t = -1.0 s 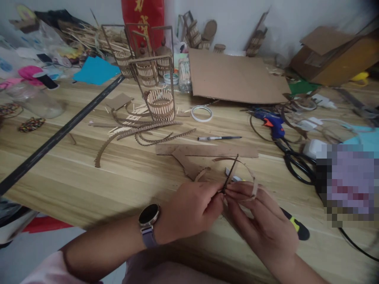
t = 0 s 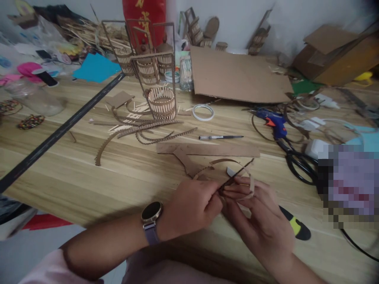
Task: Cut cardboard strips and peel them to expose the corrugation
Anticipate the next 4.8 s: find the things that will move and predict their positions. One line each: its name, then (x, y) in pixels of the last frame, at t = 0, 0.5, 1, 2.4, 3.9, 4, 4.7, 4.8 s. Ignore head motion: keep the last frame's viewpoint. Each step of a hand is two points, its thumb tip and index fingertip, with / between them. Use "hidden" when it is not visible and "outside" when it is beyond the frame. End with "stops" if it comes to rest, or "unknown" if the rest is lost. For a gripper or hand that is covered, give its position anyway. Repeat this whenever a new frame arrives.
black and yellow utility knife: (272, 203) (272, 203) (248, 188) (241, 181) (261, 237) (262, 239) stops
curled, partly peeled cardboard strip: (221, 188) (223, 187) (207, 157) (213, 163) (224, 179) stops
left hand: (215, 194)/(215, 204) (216, 194)/(211, 204) (205, 163)/(208, 176) (211, 166)/(212, 182) (222, 182)/(210, 201) (223, 182)/(210, 202) (222, 184)/(213, 198) (223, 186)/(213, 199)
right hand: (227, 197)/(222, 197) (231, 195)/(227, 198) (227, 183)/(235, 168) (233, 184)/(237, 158) (237, 201)/(221, 185) (238, 199)/(222, 189) (237, 197)/(220, 179) (238, 196)/(220, 179)

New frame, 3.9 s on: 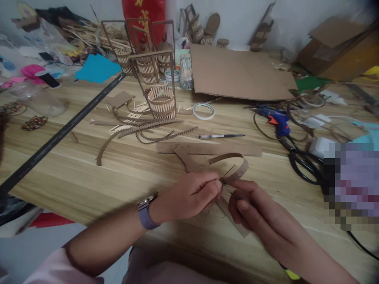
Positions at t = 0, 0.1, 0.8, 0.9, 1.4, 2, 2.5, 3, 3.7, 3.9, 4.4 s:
black and yellow utility knife: (261, 238) (261, 240) (262, 242) (263, 242) (261, 239) (258, 229) (250, 193) (248, 184) (269, 193) stops
curled, partly peeled cardboard strip: (224, 179) (224, 179) (222, 178) (223, 179) (224, 180) (225, 182) (216, 168) (220, 178) (227, 189) (226, 192) (227, 195)
left hand: (221, 181)/(209, 201) (222, 182)/(209, 201) (222, 184)/(212, 198) (223, 186)/(213, 198) (224, 188)/(213, 200) (232, 190)/(217, 200) (218, 175)/(207, 190) (221, 182)/(212, 194) (227, 197)/(216, 208) (226, 200)/(219, 209) (225, 203)/(219, 214)
right hand: (237, 201)/(221, 184) (238, 199)/(222, 189) (237, 197)/(220, 179) (238, 196)/(220, 178) (235, 196)/(221, 184) (241, 190)/(229, 198) (242, 186)/(234, 164) (236, 176)/(233, 164) (229, 196)/(230, 202) (229, 196)/(229, 202) (235, 197)/(232, 205)

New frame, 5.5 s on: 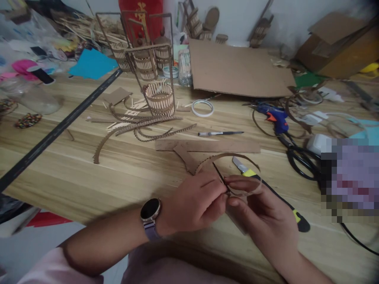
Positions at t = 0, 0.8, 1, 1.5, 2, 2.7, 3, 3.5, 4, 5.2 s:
left hand: (224, 194)/(221, 205) (230, 203)/(223, 215) (233, 205)/(227, 215) (232, 196)/(223, 206) (233, 198)/(225, 205) (235, 202)/(226, 208) (237, 196)/(222, 204) (226, 192)/(220, 203) (226, 194)/(222, 204) (222, 189)/(217, 201)
right hand: (226, 196)/(229, 190) (235, 196)/(232, 201) (236, 194)/(233, 200) (236, 195)/(230, 196) (233, 196)/(232, 198) (236, 195)/(233, 197) (232, 197)/(228, 195) (231, 197)/(226, 197) (233, 195)/(230, 198) (229, 193)/(227, 196)

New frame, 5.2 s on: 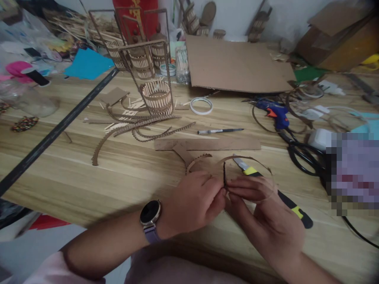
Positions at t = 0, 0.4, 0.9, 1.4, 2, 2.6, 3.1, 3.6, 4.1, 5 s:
black and yellow utility knife: (272, 189) (272, 189) (272, 189) (272, 189) (272, 189) (272, 189) (272, 189) (272, 189) (272, 189) (262, 181)
curled, partly peeled cardboard strip: (226, 186) (230, 190) (227, 182) (222, 183) (227, 182) (220, 181) (222, 184) (227, 182) (219, 180) (213, 165)
left hand: (223, 188)/(218, 200) (227, 194)/(219, 206) (228, 188)/(222, 194) (217, 186)/(213, 201) (229, 188)/(220, 198) (214, 183)/(215, 197) (217, 187)/(213, 202) (222, 189)/(214, 202) (216, 185)/(215, 198) (210, 166)/(211, 182)
right hand: (230, 192)/(228, 195) (237, 189)/(235, 197) (236, 193)/(231, 194) (229, 196)/(225, 196) (237, 194)/(236, 197) (230, 196)/(224, 195) (231, 194)/(226, 194) (238, 193)/(236, 193) (231, 193)/(226, 194) (241, 178)/(247, 164)

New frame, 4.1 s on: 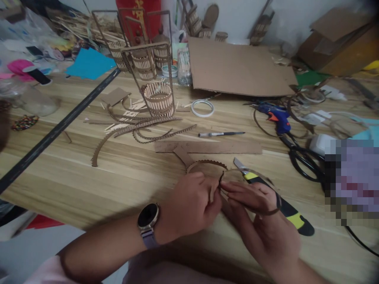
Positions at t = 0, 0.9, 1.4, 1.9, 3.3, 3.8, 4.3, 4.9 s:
black and yellow utility knife: (274, 193) (263, 186) (260, 184) (246, 199) (258, 215) (258, 214) (251, 208) (258, 226)
curled, partly peeled cardboard strip: (220, 185) (214, 169) (211, 161) (218, 170) (221, 176) (221, 177) (221, 174) (223, 179)
left hand: (217, 189)/(216, 203) (211, 170)/(212, 187) (211, 164)/(214, 182) (218, 170)/(217, 192) (222, 182)/(210, 197) (224, 184)/(208, 200) (223, 181)/(211, 198) (229, 185)/(212, 199)
right hand: (232, 198)/(227, 200) (242, 183)/(248, 169) (247, 184)/(240, 165) (239, 200)/(226, 166) (246, 204)/(222, 176) (242, 203)/(219, 176) (233, 199)/(217, 170) (241, 203)/(218, 192)

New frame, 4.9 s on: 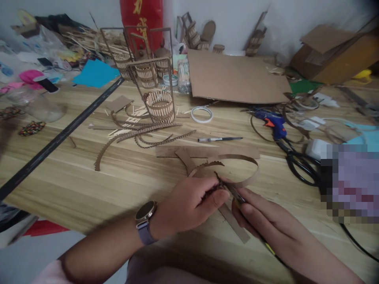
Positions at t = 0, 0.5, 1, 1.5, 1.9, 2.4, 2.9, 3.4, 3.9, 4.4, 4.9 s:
black and yellow utility knife: (255, 229) (256, 190) (272, 195) (272, 195) (272, 195) (272, 195) (272, 195) (260, 191) (259, 186) (249, 210) (248, 211)
curled, partly peeled cardboard strip: (221, 182) (216, 177) (228, 191) (229, 199) (231, 196) (227, 197) (226, 193) (215, 175) (209, 171) (219, 178) (220, 181)
left hand: (226, 189)/(210, 202) (219, 182)/(212, 198) (232, 200)/(220, 209) (235, 211)/(223, 209) (237, 207)/(222, 212) (225, 202)/(222, 208) (225, 198)/(220, 208) (215, 176)/(211, 193) (207, 168)/(212, 182) (217, 178)/(213, 197) (220, 186)/(212, 203)
right hand: (238, 206)/(217, 195) (242, 182)/(242, 175) (230, 201)/(228, 196) (230, 201)/(230, 208) (237, 199)/(235, 206) (232, 203)/(231, 206) (236, 199)/(234, 204) (235, 192)/(237, 174) (249, 187)/(239, 169) (238, 207)/(223, 176) (236, 208)/(218, 178)

